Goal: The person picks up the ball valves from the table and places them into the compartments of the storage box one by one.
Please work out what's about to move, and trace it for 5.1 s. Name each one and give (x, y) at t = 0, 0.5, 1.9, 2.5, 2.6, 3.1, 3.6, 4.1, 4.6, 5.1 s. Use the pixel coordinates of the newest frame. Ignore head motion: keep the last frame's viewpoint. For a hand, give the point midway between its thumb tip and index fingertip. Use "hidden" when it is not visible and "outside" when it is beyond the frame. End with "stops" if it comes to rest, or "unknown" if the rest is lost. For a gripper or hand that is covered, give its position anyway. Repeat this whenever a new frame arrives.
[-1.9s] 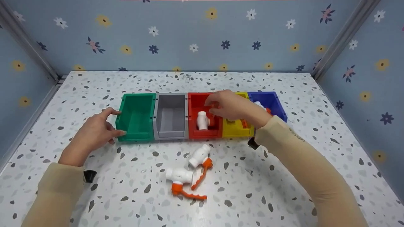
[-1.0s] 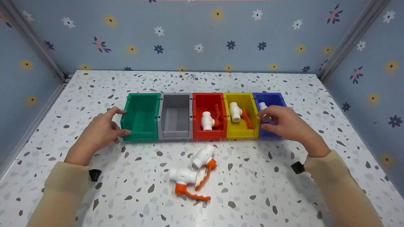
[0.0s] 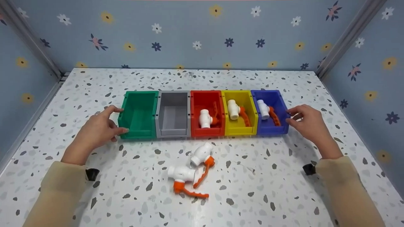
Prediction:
white ball valve with orange handle: (203, 155) (203, 155) (203, 155) (203, 155) (203, 155) (203, 155) (204, 156) (204, 157) (204, 155) (204, 147)
left hand: (122, 118) (120, 116) (173, 141) (194, 149) (196, 150) (202, 155) (203, 158) (202, 159) (201, 159) (201, 151)

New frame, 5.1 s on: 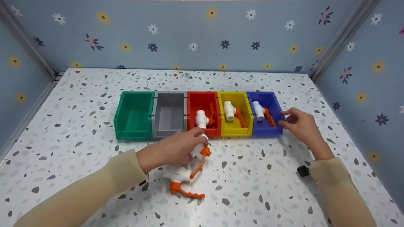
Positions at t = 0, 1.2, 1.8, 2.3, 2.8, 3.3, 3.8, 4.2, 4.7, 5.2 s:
white ball valve with orange handle: (199, 148) (181, 126) (178, 113) (175, 105) (179, 111) hidden hidden hidden (172, 111) (172, 111)
left hand: (197, 152) (180, 129) (175, 115) (171, 106) (173, 106) (172, 105) (172, 103) (171, 105) (171, 109) (169, 122)

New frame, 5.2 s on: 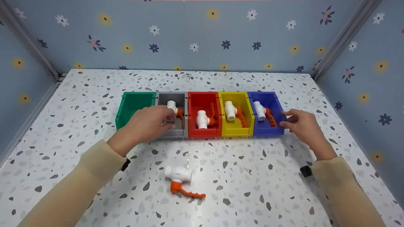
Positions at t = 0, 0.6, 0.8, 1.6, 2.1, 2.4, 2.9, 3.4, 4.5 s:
white ball valve with orange handle: (178, 176) (178, 176) (178, 176) (178, 176) (181, 177) (181, 179) (182, 176) (181, 175) (159, 149)
left hand: (170, 122) (181, 154) (182, 163) (183, 176) (185, 175) (183, 177) (181, 171) (180, 172) (161, 149)

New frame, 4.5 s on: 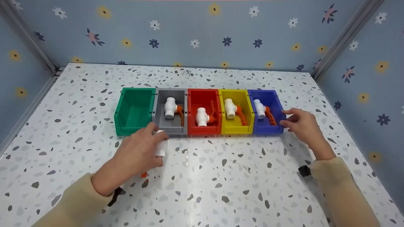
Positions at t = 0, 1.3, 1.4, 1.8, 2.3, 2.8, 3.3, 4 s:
white ball valve with orange handle: (158, 146) (143, 106) (143, 104) (145, 104) (144, 106) (143, 109) stops
left hand: (160, 146) (142, 103) (142, 101) (142, 102) (141, 103) (139, 106) stops

